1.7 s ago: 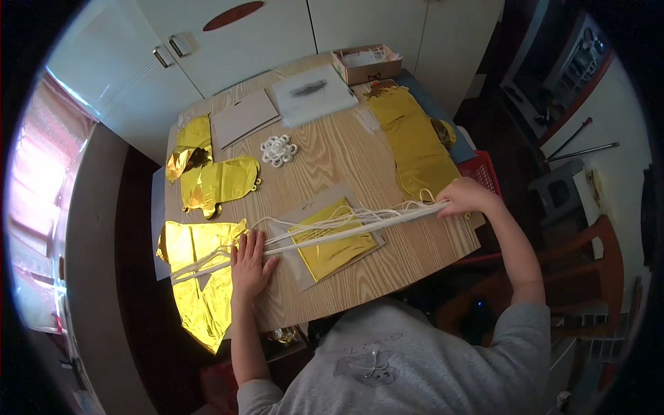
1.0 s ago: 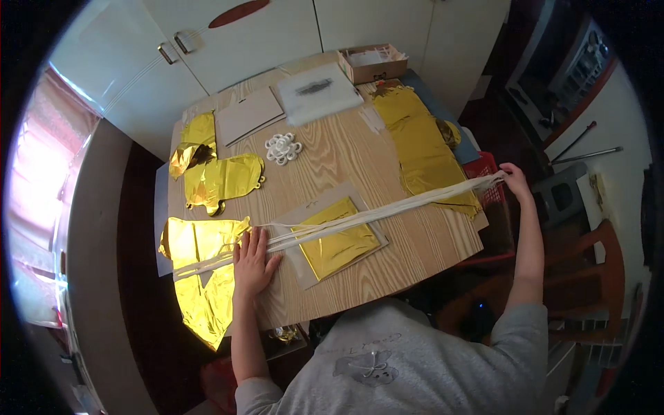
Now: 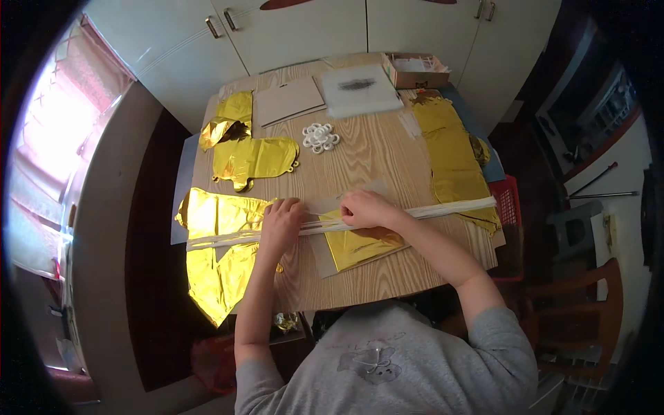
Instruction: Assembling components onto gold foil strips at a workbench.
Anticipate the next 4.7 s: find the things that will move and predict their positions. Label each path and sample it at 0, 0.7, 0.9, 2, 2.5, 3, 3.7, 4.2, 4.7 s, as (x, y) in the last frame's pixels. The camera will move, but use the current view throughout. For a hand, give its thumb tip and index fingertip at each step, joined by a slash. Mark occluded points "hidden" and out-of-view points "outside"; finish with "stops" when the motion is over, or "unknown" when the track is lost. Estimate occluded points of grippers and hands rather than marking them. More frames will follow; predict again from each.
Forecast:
bundle of long white ribbons: (332, 225) (338, 225) (342, 225) stops
single white ribbon strand: (324, 217) (335, 211) (337, 209) (335, 203) (341, 154) (342, 166) (321, 154) (336, 164) (335, 172)
left hand: (299, 216)/(301, 207) (302, 225)/(300, 220) (332, 218)/(331, 211) (341, 231)/(340, 220) (339, 234)/(336, 225) (340, 169)/(337, 166) (307, 142)/(313, 130) (328, 158)/(328, 164) (321, 160)/(325, 172)
right hand: (346, 217)/(350, 214) (348, 213)/(349, 209) (349, 212)/(346, 207) (342, 202)/(339, 201) (350, 153)/(342, 150) (345, 173)/(336, 160) (329, 169)/(331, 187) (340, 170)/(344, 183) (345, 174)/(354, 186)

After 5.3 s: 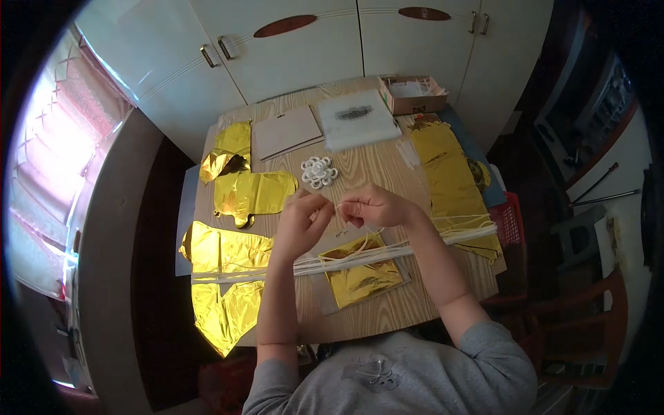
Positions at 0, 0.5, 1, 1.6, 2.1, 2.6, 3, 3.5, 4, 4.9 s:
single white ribbon strand: (337, 207) (326, 195) (329, 209) (333, 218) (332, 209) (326, 196) (320, 188) (319, 201) (329, 205) (331, 206)
right hand: (341, 211)/(348, 222) (337, 215)/(344, 224) (343, 214)/(351, 224) (345, 207)/(347, 213) (344, 208)/(344, 213) (340, 211)/(340, 214) (340, 213)/(339, 215) (344, 211)/(341, 200) (339, 204)/(342, 196) (336, 201)/(337, 198)

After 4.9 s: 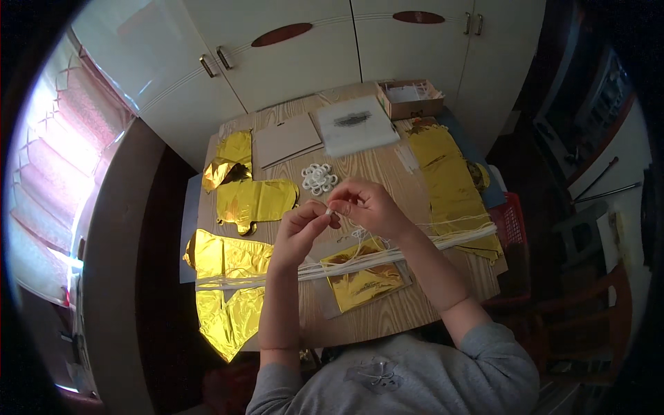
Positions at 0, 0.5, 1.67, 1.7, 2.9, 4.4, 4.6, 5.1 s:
single white ribbon strand: (330, 212) (323, 215) (343, 160) (342, 160) (336, 169) hidden hidden hidden
single white ribbon strand: (360, 234) (360, 234) (360, 234) (360, 234) (360, 234) (401, 207) (416, 225) (449, 220)
left hand: (328, 220)/(334, 220) (320, 226)/(325, 225) (263, 212)/(258, 204) (261, 212)/(257, 204) (256, 212)/(255, 206) (335, 240)/(336, 247) (314, 245)/(316, 251) (291, 272)/(290, 269)
right hand: (334, 207)/(335, 204) (334, 221)/(329, 217) (341, 157)/(347, 158) (341, 158)/(347, 159) (337, 167)/(337, 164) (425, 192)/(420, 194) (424, 210)/(420, 208) (461, 208)/(459, 203)

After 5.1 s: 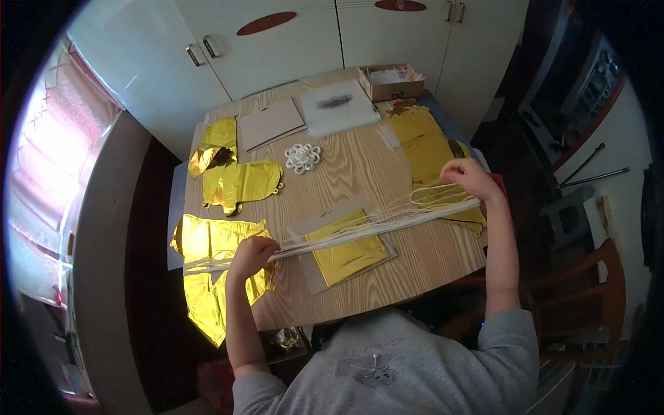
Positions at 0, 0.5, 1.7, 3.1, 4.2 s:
single white ribbon strand: (431, 190) (429, 176) (311, 177) (293, 181) (304, 167)
left hand: (277, 248)/(276, 245) (376, 208)/(370, 184) (316, 181)/(320, 182) (289, 183)/(295, 191) (294, 175)/(302, 171)
right hand: (442, 179)/(440, 176) (436, 159)/(435, 164) (323, 195)/(307, 184) (310, 188)/(315, 201) (319, 190)/(319, 195)

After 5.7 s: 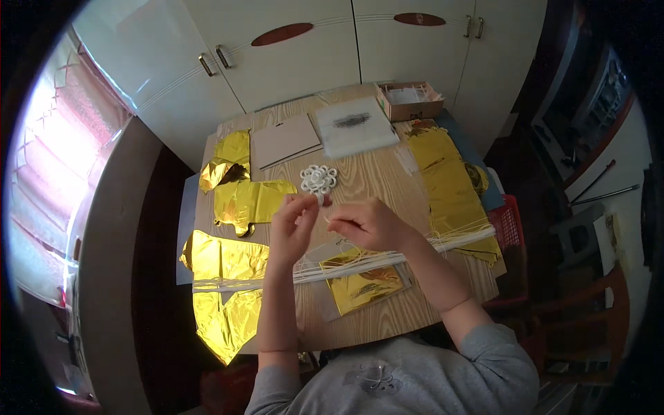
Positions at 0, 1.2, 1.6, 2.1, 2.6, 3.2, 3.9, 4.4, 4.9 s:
single white ribbon strand: (323, 205) (332, 199) (346, 220) (344, 218) (344, 223) (342, 226) (339, 223) (332, 221) (326, 197)
left hand: (316, 215)/(326, 212) (327, 213)/(333, 202) (339, 234)/(346, 227) (341, 229)/(345, 227) (341, 236)/(347, 234) (339, 236)/(345, 236) (341, 231)/(341, 235) (329, 228)/(334, 232) (325, 207)/(329, 195)
right hand: (334, 222)/(337, 216) (355, 216)/(357, 214) (350, 207)/(351, 203) (356, 208)/(356, 207) (347, 213)/(351, 213) (349, 225)/(345, 218) (344, 222)/(347, 220) (339, 218)/(344, 218) (338, 213)/(340, 207)

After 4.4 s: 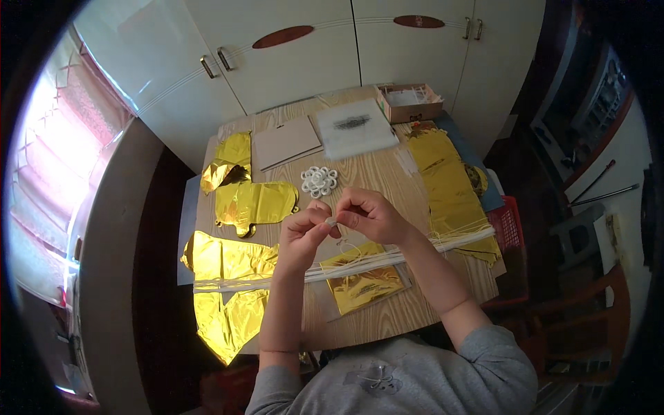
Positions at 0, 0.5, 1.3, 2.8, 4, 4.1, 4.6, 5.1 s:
single white ribbon strand: (331, 221) (325, 198) (323, 200) (330, 195) (339, 214) (339, 212) (330, 208) (333, 172)
left hand: (328, 228)/(333, 232) (324, 208)/(328, 196) (323, 215)/(332, 201) (329, 213)/(336, 193) (340, 222)/(321, 213) (339, 219)/(319, 211) (329, 211)/(316, 207) (273, 193)/(268, 193)
right hand: (338, 218)/(343, 218) (337, 213)/(339, 208) (336, 207)/(337, 204) (342, 199)/(339, 196) (348, 214)/(349, 209) (347, 212)/(347, 209) (337, 209)/(335, 200) (335, 169)/(336, 167)

